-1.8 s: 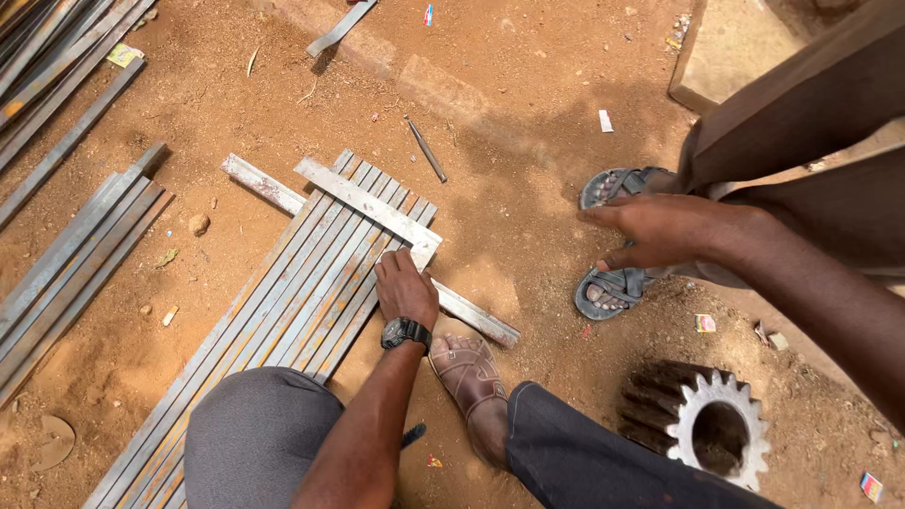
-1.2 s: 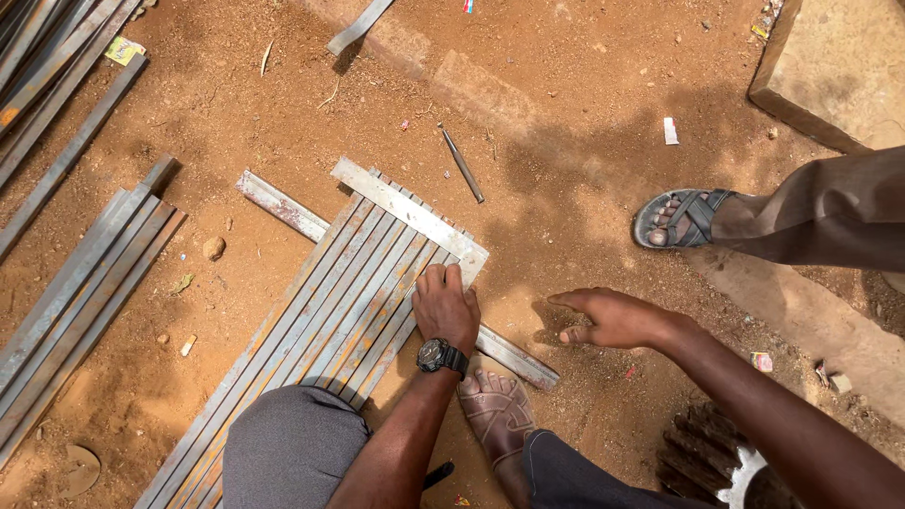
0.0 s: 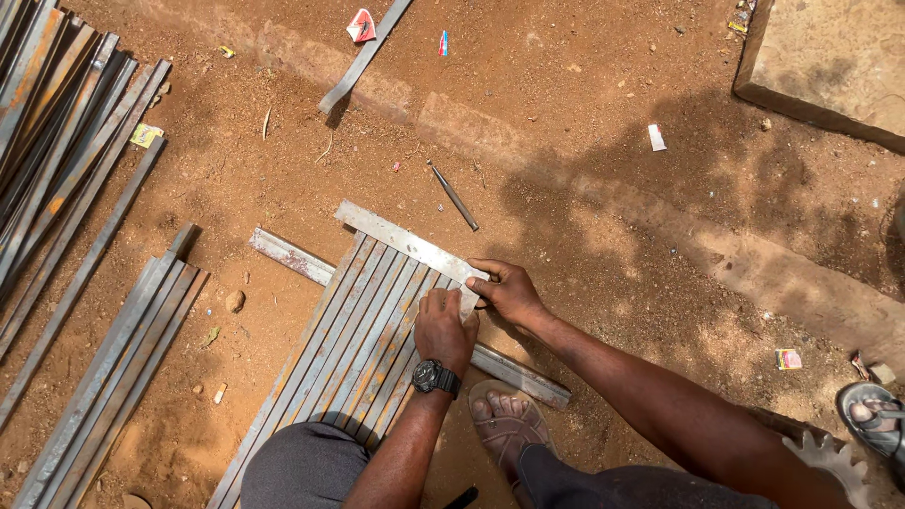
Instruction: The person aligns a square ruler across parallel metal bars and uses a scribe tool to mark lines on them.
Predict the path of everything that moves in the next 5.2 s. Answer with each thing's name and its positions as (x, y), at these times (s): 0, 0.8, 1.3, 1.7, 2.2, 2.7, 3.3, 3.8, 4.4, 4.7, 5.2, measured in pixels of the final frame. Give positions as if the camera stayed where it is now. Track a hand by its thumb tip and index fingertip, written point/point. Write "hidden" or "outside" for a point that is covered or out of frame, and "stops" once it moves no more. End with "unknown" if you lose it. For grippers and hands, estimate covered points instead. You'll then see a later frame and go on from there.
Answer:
pointed steel punch: (454, 197) (454, 197) (454, 197) (454, 197) (454, 197) (454, 197) (454, 197) (468, 189) (459, 194) (459, 204) (471, 178)
left hand: (474, 319)/(456, 292) (473, 318)/(451, 291) (467, 325)/(450, 294) (463, 322)/(447, 302) (461, 320)/(445, 300) (464, 319)/(444, 301) (463, 324)/(445, 304) (464, 325)/(436, 286) (462, 326)/(442, 286) (469, 331)/(452, 294) (570, 266)/(530, 202)
right hand: (468, 282)/(468, 263) (466, 283)/(464, 267) (464, 287)/(462, 272) (460, 288)/(459, 272) (460, 289)/(457, 273) (459, 291)/(457, 275) (462, 289)/(458, 273) (472, 242)/(472, 235) (449, 213)/(449, 206) (450, 228)/(451, 221) (437, 200)/(445, 195)

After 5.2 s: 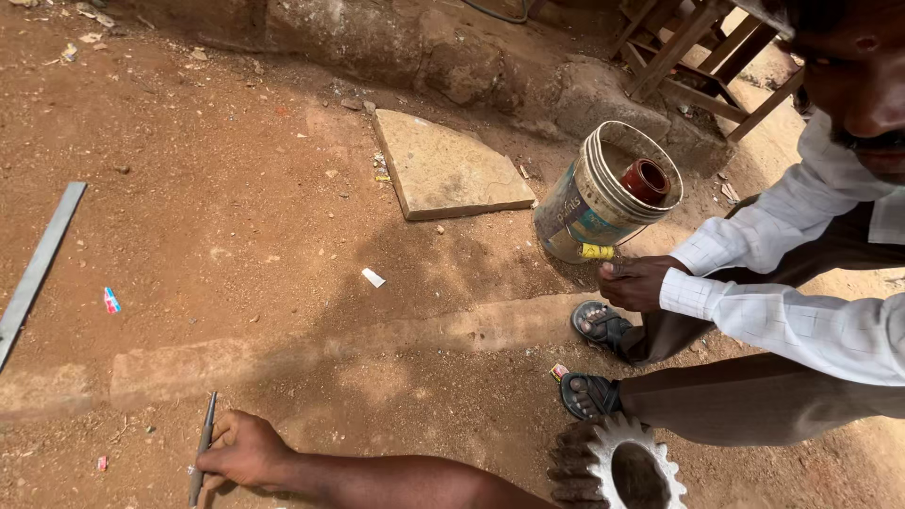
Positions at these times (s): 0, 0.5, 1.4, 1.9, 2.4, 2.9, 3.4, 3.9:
steel try square ruler: outside (216, 492) outside stops
pointed steel punch: (204, 448) (258, 416) (249, 442) (251, 438) (251, 444) (248, 444) (259, 432) (274, 435)
left hand: (360, 463)/(281, 435) outside/(247, 500) outside outside outside outside outside outside
right hand: (191, 475)/(203, 458) (260, 424)/(264, 414) (249, 450)/(253, 442) (248, 451)/(252, 443) (249, 454)/(252, 447) (246, 456)/(251, 449) (256, 445)/(260, 438) (270, 451)/(274, 443)

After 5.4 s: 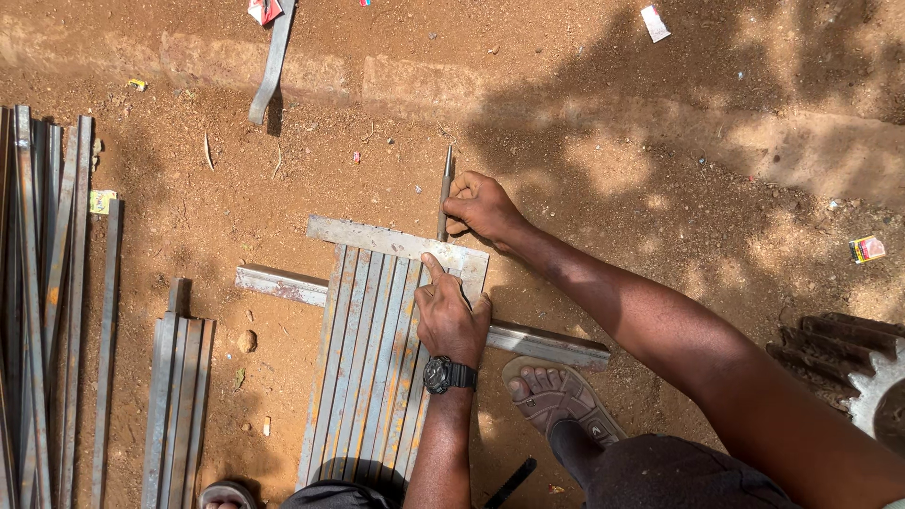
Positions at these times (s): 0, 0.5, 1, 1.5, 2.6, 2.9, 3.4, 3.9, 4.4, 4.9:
pointed steel punch: (445, 192) (474, 190) (470, 202) (417, 191) (413, 194) (413, 192) (413, 195) (399, 188) stops
left hand: (483, 303)/(456, 284) (484, 307)/(457, 285) (486, 305)/(452, 278) (479, 303)/(431, 264) (480, 309)/(422, 264) stops
right hand: (445, 202)/(449, 197) (474, 200)/(476, 187) (473, 212)/(472, 201) (414, 194)/(420, 188) (412, 202)/(416, 198) (411, 203)/(415, 199) (411, 201)/(414, 197) (397, 199)/(399, 195) stops

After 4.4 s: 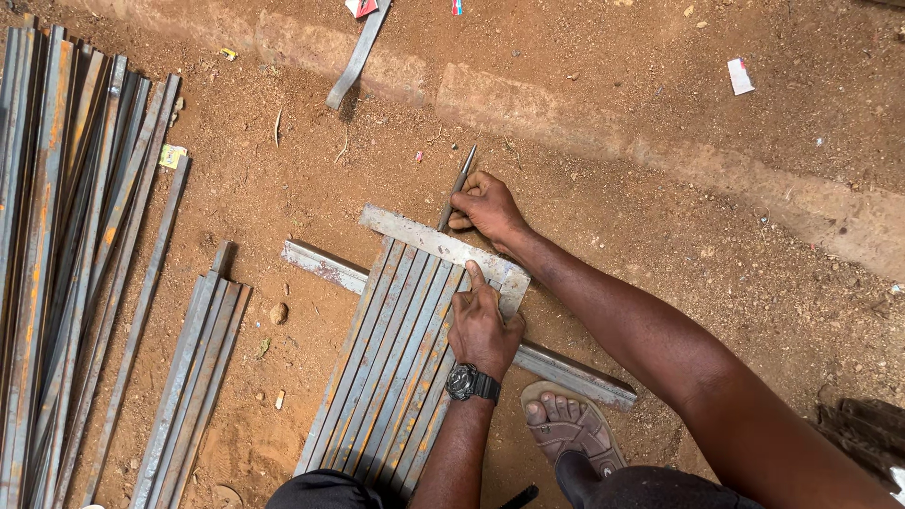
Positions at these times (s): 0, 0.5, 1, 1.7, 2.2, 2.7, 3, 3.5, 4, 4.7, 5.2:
pointed steel punch: (457, 188) (463, 184) (467, 186) (456, 188) (461, 180) (445, 185) (446, 181) (438, 176) (433, 184) (431, 170) (428, 173)
right hand: (456, 196)/(458, 193) (460, 196)/(462, 192) (462, 195)/(465, 193) (455, 199)/(457, 197) (457, 190)/(460, 186) (443, 195)/(445, 191) (443, 192)/(446, 190) (434, 189)/(437, 186) (434, 188)/(437, 186) (429, 181)/(433, 179) (424, 184)/(428, 183)

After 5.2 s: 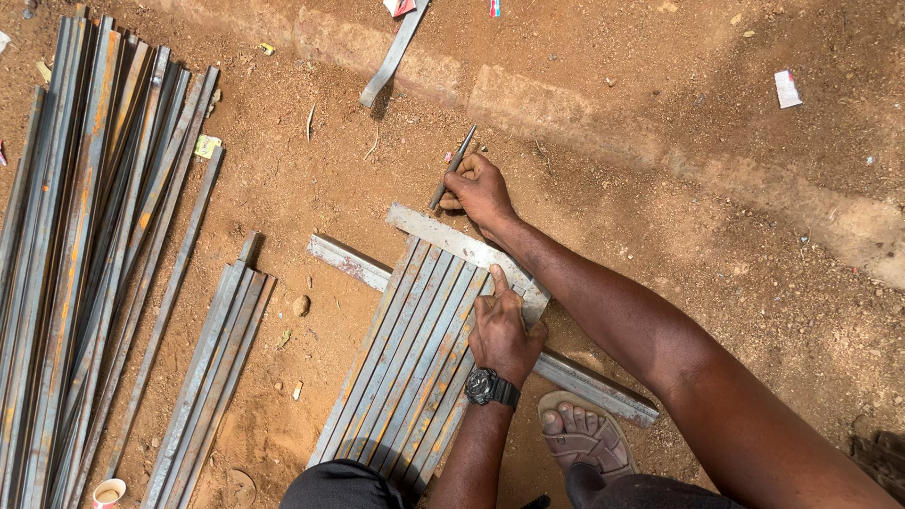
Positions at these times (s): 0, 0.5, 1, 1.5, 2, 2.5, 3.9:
steel try square ruler: (471, 250) (473, 251) (472, 252) (471, 250) (473, 252) (515, 221) (419, 390)
pointed steel punch: (452, 168) (449, 174) (474, 168) (562, 208) (644, 205) stops
flat black scribe tool: (537, 502) (537, 502) (537, 502) (537, 502) (537, 502) (537, 502) (586, 499)
left hand: (535, 328)/(490, 269) (539, 328)/(491, 269) (537, 328)/(491, 269) (534, 328)/(489, 270) (539, 328)/(492, 271) (583, 331)/(568, 313) (510, 466)/(490, 431)
right hand: (447, 179)/(451, 178) (447, 183)/(450, 182) (468, 176)/(472, 174) (575, 225)/(583, 217) (542, 292)/(554, 296) (615, 291)/(606, 286) (625, 485)/(615, 473)

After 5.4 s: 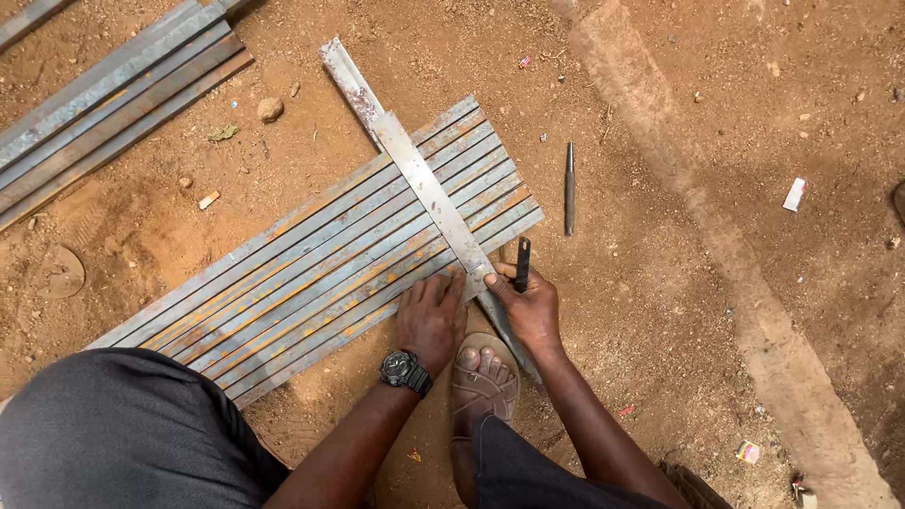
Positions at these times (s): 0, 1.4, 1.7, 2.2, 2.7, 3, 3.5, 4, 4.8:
flat black scribe tool: (522, 266) (512, 261) (509, 263) (509, 263) (509, 264) (509, 265) (507, 267) (514, 267) (528, 243)
left hand: (462, 307)/(462, 272) (439, 206)/(398, 143) (437, 206)/(397, 142) (437, 207)/(395, 142) (438, 204)/(396, 143) (434, 207)/(397, 144) (433, 207)/(394, 144) (441, 213)/(400, 147) (433, 204)/(393, 144)
right hand: (489, 281)/(495, 271) (484, 272)/(485, 259) (483, 275)/(484, 261) (482, 274)/(483, 260) (483, 274)/(483, 260) (482, 276)/(483, 263) (486, 275)/(487, 262) (493, 277)/(493, 264) (525, 258)/(532, 234)

